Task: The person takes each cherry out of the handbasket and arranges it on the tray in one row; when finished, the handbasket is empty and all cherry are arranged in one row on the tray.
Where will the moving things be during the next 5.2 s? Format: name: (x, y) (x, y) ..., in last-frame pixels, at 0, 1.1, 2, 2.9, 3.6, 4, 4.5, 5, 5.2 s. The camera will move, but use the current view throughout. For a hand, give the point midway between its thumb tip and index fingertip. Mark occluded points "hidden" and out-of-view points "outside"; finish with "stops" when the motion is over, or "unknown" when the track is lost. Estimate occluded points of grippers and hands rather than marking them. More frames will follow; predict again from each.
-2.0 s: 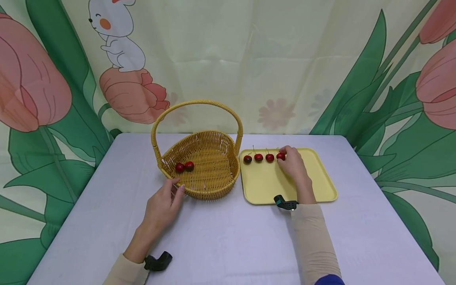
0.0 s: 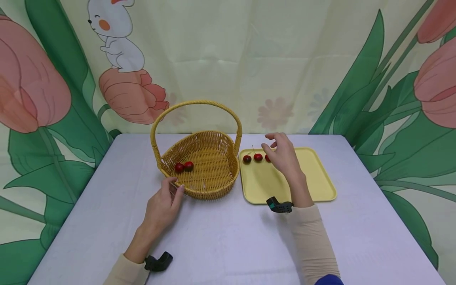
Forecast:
red cherry: (189, 166) (189, 166) (189, 166) (188, 167) (190, 168) (191, 167) (197, 161) (216, 158) (223, 157)
right hand: (266, 141) (216, 152) (201, 162) (190, 170) (191, 174) (189, 172) (195, 163) (215, 161) (220, 159)

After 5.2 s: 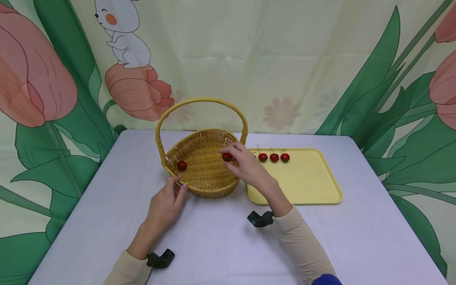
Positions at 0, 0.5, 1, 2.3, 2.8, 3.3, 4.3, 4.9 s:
red cherry: (227, 156) (237, 152) (257, 140) (296, 148) (295, 153) (295, 156) stops
right hand: (224, 159) (236, 154) (256, 142) (296, 148) (296, 153) (296, 156) (297, 141) (273, 136)

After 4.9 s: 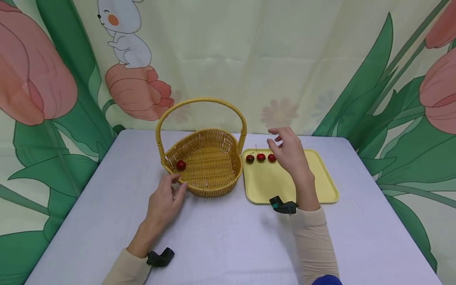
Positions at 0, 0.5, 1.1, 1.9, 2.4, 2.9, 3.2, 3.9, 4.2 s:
red cherry: (181, 165) (181, 165) (181, 165) (181, 165) (181, 164) (183, 171) (185, 172) (197, 166) (206, 160)
right hand: (271, 136) (232, 141) (204, 154) (187, 164) (183, 170) (182, 176) (184, 176) (195, 169) (205, 164)

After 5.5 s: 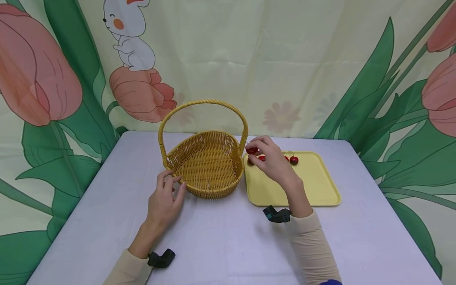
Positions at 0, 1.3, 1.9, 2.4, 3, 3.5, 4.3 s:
red cherry: (252, 150) (305, 151) (304, 159) stops
left hand: (183, 183) (184, 183) (183, 184) (184, 183) (182, 171) (196, 150) unknown
right hand: (251, 153) (308, 151) (308, 158) (311, 152) (307, 137) (282, 145) unknown

